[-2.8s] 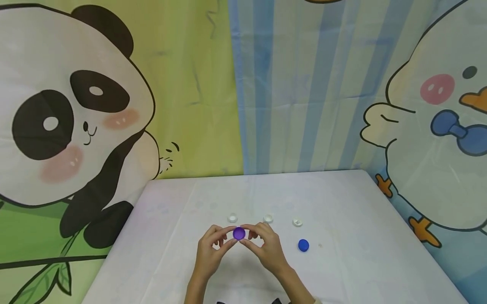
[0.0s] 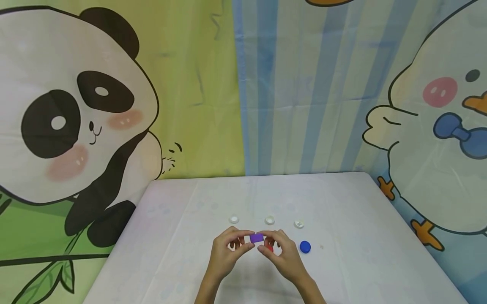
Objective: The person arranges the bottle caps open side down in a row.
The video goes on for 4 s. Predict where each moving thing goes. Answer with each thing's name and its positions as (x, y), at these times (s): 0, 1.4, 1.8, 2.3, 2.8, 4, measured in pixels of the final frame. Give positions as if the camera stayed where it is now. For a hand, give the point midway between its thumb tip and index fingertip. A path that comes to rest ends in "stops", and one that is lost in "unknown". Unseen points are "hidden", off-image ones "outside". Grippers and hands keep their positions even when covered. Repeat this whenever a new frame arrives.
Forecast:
purple bottle cap: (256, 238) (261, 240) (258, 241) (248, 240) (232, 240) (232, 250)
left hand: (251, 241) (255, 241) (253, 243) (242, 243) (228, 243) (225, 250)
right hand: (257, 244) (262, 242) (259, 243) (250, 243) (232, 242) (233, 250)

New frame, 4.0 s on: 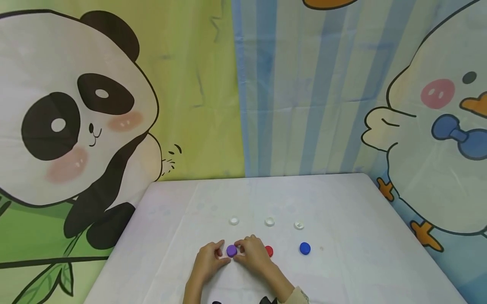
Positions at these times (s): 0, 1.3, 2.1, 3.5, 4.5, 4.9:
plain white bottle cap: (234, 220) (234, 221) (237, 212) (260, 233) (266, 234) (266, 235)
left hand: (225, 252) (230, 220) (234, 213) (257, 236) stops
right hand: (233, 252) (236, 221) (238, 214) (264, 236) stops

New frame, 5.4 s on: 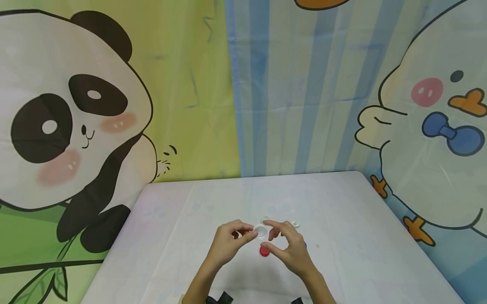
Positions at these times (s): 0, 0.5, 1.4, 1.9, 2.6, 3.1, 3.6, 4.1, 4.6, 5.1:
plain white bottle cap: (260, 231) (261, 230) (264, 234) (266, 236) (263, 234) (259, 231) (248, 221) (237, 214) (235, 223) (235, 224)
left hand: (256, 233) (256, 234) (258, 238) (259, 238) (258, 237) (254, 233) (243, 224) (233, 216) (232, 225) (231, 226)
right hand: (262, 236) (264, 239) (266, 236) (267, 238) (264, 237) (260, 234) (248, 223) (237, 216) (235, 226) (235, 226)

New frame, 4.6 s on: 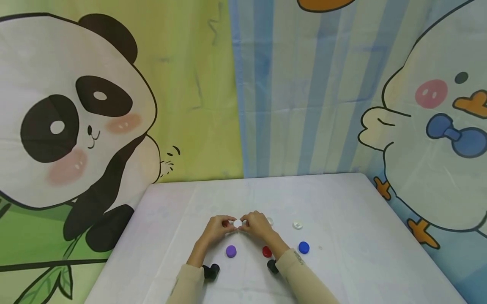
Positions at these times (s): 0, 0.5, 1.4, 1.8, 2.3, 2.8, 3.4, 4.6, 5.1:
left hand: (234, 225) (234, 226) (263, 218) (264, 224) (265, 222) (268, 219) (267, 231) stops
right hand: (238, 226) (238, 227) (268, 220) (268, 223) (269, 223) (274, 219) (275, 231) (274, 234) (277, 230)

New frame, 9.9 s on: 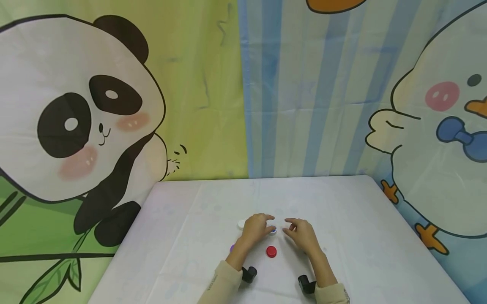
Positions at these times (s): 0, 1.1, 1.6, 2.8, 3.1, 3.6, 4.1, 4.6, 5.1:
white bottle cap with printed inside: hidden (303, 226) (303, 227) (302, 221) (299, 228) (299, 230) (295, 232) (294, 234) (290, 230)
left hand: (273, 225) (299, 226) (300, 228) (297, 223) (294, 230) (292, 231) (290, 234) (289, 235) (286, 232)
right hand: (284, 226) (306, 229) (305, 230) (304, 225) (302, 233) (300, 234) (298, 236) stops

